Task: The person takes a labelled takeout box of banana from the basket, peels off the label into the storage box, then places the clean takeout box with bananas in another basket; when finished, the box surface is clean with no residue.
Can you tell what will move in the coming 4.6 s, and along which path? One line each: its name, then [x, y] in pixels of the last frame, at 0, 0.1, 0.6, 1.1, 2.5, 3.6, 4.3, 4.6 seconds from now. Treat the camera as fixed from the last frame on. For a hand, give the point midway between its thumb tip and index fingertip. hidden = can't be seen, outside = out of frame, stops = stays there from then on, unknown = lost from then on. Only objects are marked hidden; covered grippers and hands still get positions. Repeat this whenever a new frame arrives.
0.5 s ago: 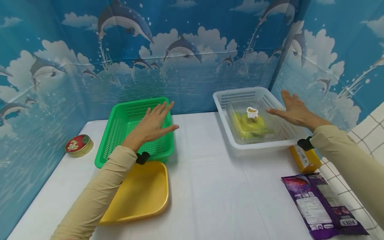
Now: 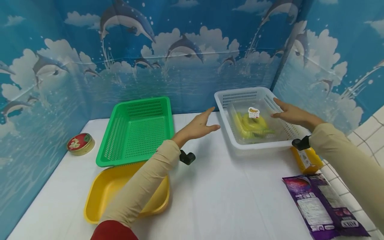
clear plastic box of bananas: [253, 123] [253, 123] [253, 123] [253, 122] [257, 97] [254, 101] [238, 101] [227, 102]
white label with banana picture: [254, 113] [254, 113] [254, 113] [254, 112] [256, 86] [253, 89] [237, 89] [226, 90]
left hand: [223, 116] [225, 117] [235, 128] [236, 131] [238, 131] [240, 100] [224, 101] [213, 101]
right hand: [276, 105] [275, 106] [277, 114] [278, 119] [285, 92] [283, 96] [267, 98] [255, 98]

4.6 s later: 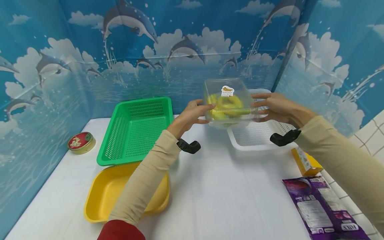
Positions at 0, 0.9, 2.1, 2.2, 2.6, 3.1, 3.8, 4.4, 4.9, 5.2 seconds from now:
clear plastic box of bananas: [228, 103] [205, 110] [203, 151] [204, 156] [204, 165] [205, 167] stops
white label with banana picture: [227, 91] [204, 99] [202, 140] [203, 144] [203, 154] [205, 157] [205, 159] stops
left hand: [214, 102] [190, 111] [186, 155] [187, 160] [191, 170] [193, 171] [192, 175] stops
right hand: [257, 100] [233, 108] [236, 154] [236, 158] [235, 168] [236, 171] [235, 173] [226, 163] [212, 168] [212, 169]

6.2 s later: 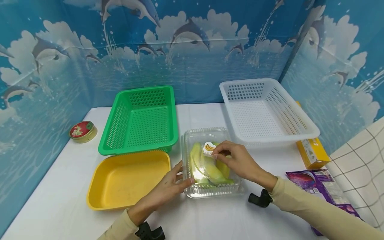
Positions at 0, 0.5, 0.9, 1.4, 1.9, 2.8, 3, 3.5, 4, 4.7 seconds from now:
white label with banana picture: [209, 149] [209, 148] [209, 148] [209, 147] [209, 147] [209, 148] [209, 148] [209, 147] [190, 152] [165, 160]
yellow plastic tray: [130, 179] [130, 179] [130, 179] [130, 179] [130, 179] [131, 180] [134, 180] [142, 178] stops
left hand: [197, 168] [197, 168] [196, 168] [190, 168] [143, 142] [108, 166] [111, 165] [119, 162] unknown
right hand: [219, 157] [220, 153] [222, 149] [222, 149] [222, 149] [223, 150] [223, 150] [222, 150] [202, 154] [173, 162]

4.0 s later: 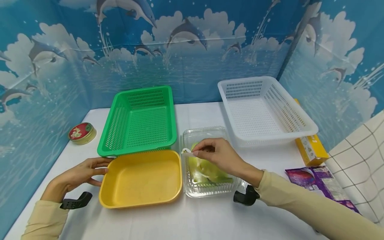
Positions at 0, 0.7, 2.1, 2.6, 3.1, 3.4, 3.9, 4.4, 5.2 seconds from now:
white label with banana picture: [188, 152] [163, 161] [157, 180] [152, 181] stops
yellow plastic tray: [142, 179] [141, 178] [123, 183] [117, 185] stops
right hand: [200, 154] [172, 163] [191, 168] [193, 168] [199, 152] [208, 139] [219, 130] [224, 132] [230, 139]

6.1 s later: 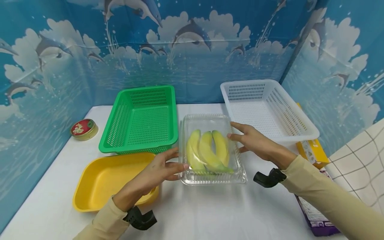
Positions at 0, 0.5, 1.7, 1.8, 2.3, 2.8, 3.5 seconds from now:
clear plastic box of bananas: [209, 149] [211, 136] [161, 118] [158, 117] [143, 106] [142, 110] [145, 119]
left hand: [191, 154] [188, 143] [136, 124] [132, 124] [119, 111] [122, 114] [128, 123]
right hand: [234, 128] [237, 115] [188, 100] [184, 98] [167, 88] [165, 94] [166, 106]

